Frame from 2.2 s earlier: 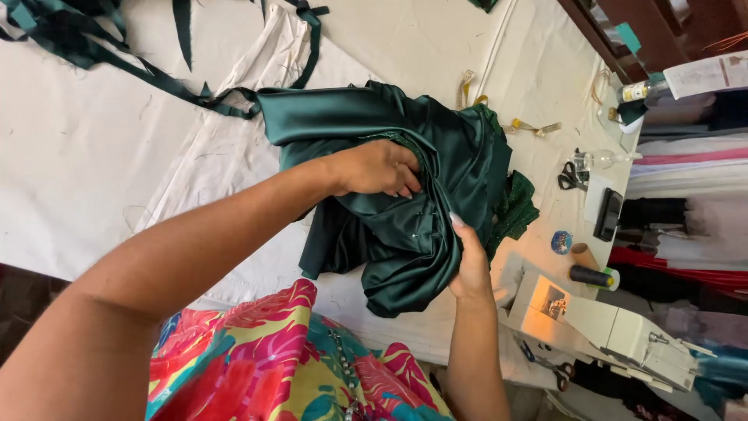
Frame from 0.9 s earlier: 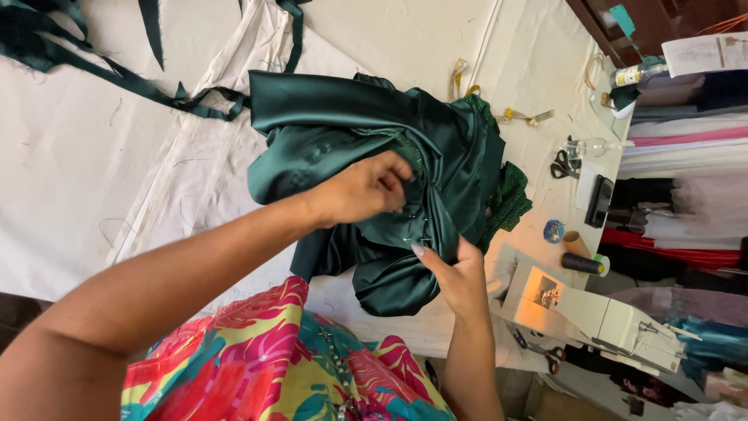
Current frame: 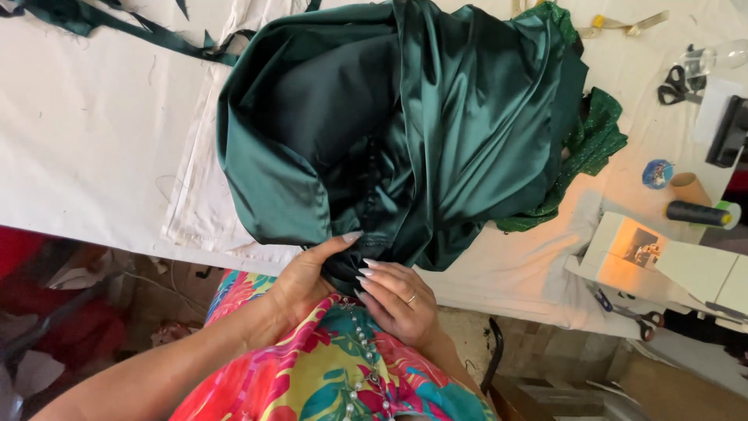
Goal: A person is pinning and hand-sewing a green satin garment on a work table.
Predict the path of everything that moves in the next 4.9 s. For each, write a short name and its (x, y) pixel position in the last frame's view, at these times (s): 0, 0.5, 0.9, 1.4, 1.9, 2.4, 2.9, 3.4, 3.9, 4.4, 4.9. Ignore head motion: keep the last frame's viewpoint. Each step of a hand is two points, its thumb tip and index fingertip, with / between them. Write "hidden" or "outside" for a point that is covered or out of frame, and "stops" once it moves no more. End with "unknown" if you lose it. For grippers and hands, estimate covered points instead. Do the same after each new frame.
hand sewing needle with thread: hidden hidden hidden hidden hidden hidden hidden hidden hidden (369, 278) (375, 248)
left hand: (354, 236)/(363, 248) (351, 250)/(339, 251) (377, 260)/(370, 248) (362, 263)/(359, 253) (368, 246)/(361, 240) (370, 248)/(365, 243) (372, 258)/(364, 249) (365, 261)/(360, 251) (364, 262)/(360, 252) (365, 258)/(361, 254) (364, 247)/(356, 250)
right hand: (361, 293)/(362, 282) (406, 264)/(402, 249) (386, 246)/(384, 253) (386, 246)/(383, 256) (387, 247)/(384, 256) (388, 245)/(385, 254) (385, 246)/(381, 252) (437, 262)/(425, 247) (435, 269)/(419, 254) (383, 282)/(374, 309) (389, 266)/(371, 251)

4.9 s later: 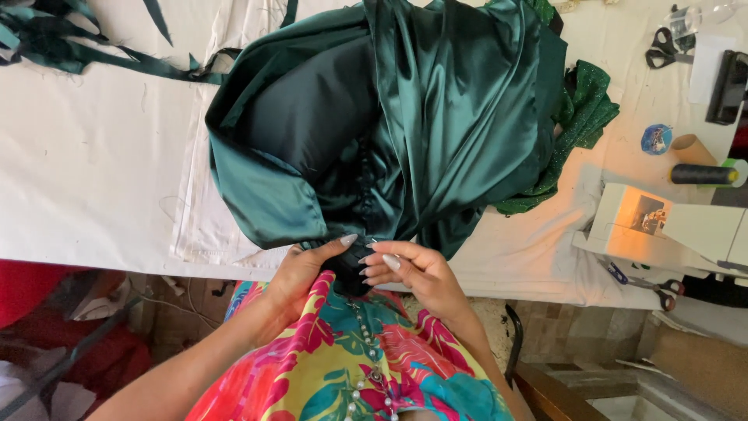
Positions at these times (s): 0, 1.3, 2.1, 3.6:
right hand: (389, 258)/(371, 246) (380, 233)/(376, 229) (375, 232)/(374, 228) (368, 238)/(373, 239)

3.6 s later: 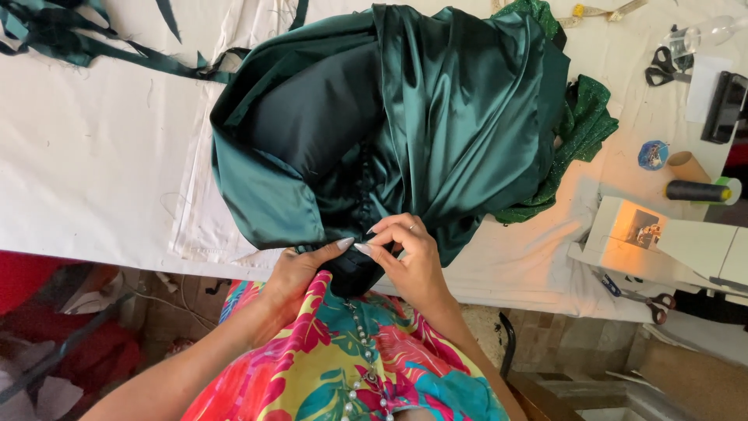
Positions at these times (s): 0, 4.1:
green satin garment: (392, 140) (425, 85)
left hand: (358, 245)/(345, 252) (373, 191)/(375, 181)
right hand: (366, 243)/(372, 245) (565, 197)/(563, 207)

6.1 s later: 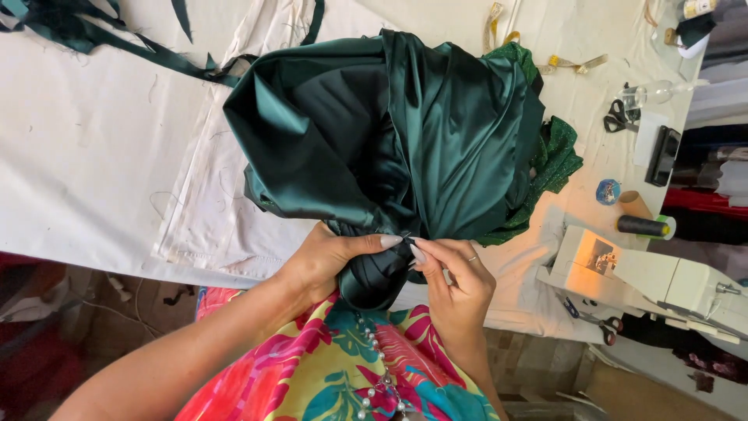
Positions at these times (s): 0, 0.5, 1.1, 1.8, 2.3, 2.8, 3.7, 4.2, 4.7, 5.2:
hand sewing needle with thread: (409, 239) (428, 237) (427, 227) (424, 225) stops
left hand: (406, 243)/(393, 224) (414, 235)/(406, 216) (415, 229)/(401, 238) (415, 228)/(398, 241) (410, 231)/(396, 228) (416, 229)/(402, 217) (416, 230)/(402, 219) (419, 229)/(404, 216) (412, 224)/(405, 228) (412, 224)/(407, 232)
right hand: (423, 248)/(417, 239) (446, 244)/(440, 238) (442, 243)/(436, 235) (440, 239)/(433, 231) (436, 233)/(429, 228) (435, 230)/(427, 225) (435, 228)/(427, 224) (437, 227)/(429, 224) (437, 230)/(432, 221) (437, 235)/(432, 222)

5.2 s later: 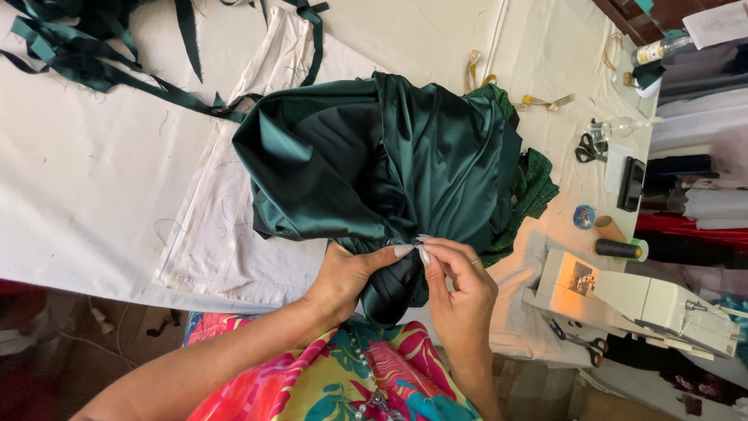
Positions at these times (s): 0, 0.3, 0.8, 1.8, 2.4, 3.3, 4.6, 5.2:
green satin garment: (386, 184) (385, 184) (385, 183) (384, 184) (384, 185) (386, 184) (393, 188) (410, 186)
left hand: (407, 247)/(402, 255) (407, 247)/(402, 254) (408, 249)/(397, 257) (408, 252)/(397, 255) (408, 254)/(400, 253) (409, 254)/(405, 253) (414, 261)/(402, 249) (399, 320)/(426, 268)
right hand: (430, 257)/(425, 245) (431, 259)/(426, 246) (428, 260)/(424, 248) (431, 262)/(426, 249) (429, 262)/(424, 248) (430, 261)/(423, 245) (481, 178)/(510, 156) (381, 300)/(444, 257)

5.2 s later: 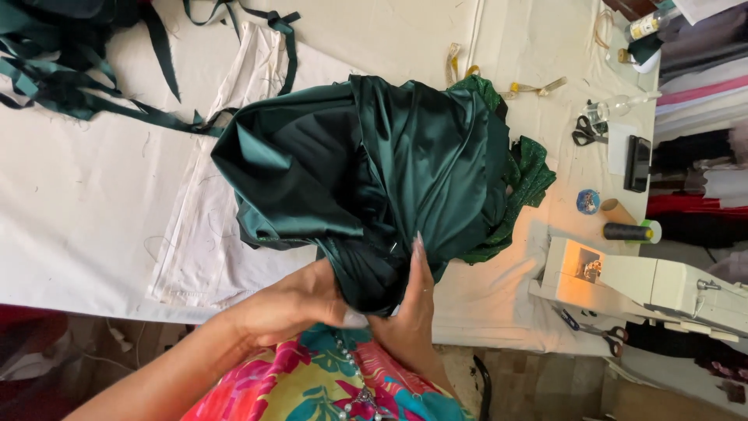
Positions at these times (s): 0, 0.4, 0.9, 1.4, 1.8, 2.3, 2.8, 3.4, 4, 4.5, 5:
green satin garment: (374, 182) (381, 189) (390, 211) (380, 211) (384, 208) (373, 203) (367, 194) (360, 198) (355, 199) stops
hand sewing needle with thread: hidden hidden hidden hidden hidden hidden hidden (372, 251) (436, 239) (447, 249) (493, 281)
left hand: (361, 317)/(393, 264) (348, 243)/(365, 232) (371, 319)/(383, 307) (327, 286)/(338, 279) (347, 325)/(357, 302) (345, 286)/(338, 270) (354, 286)/(351, 267) (354, 273)/(348, 260) (351, 281)/(351, 263) stops
right hand: (359, 299)/(417, 252) (399, 285)/(400, 257) (464, 222)/(474, 208) (431, 287)/(440, 265) (466, 299)/(469, 283) (400, 239)/(409, 220) (365, 267)/(360, 260) (388, 243)/(380, 246) (421, 249)/(421, 243) (434, 255)/(434, 253) (462, 280)/(464, 278)

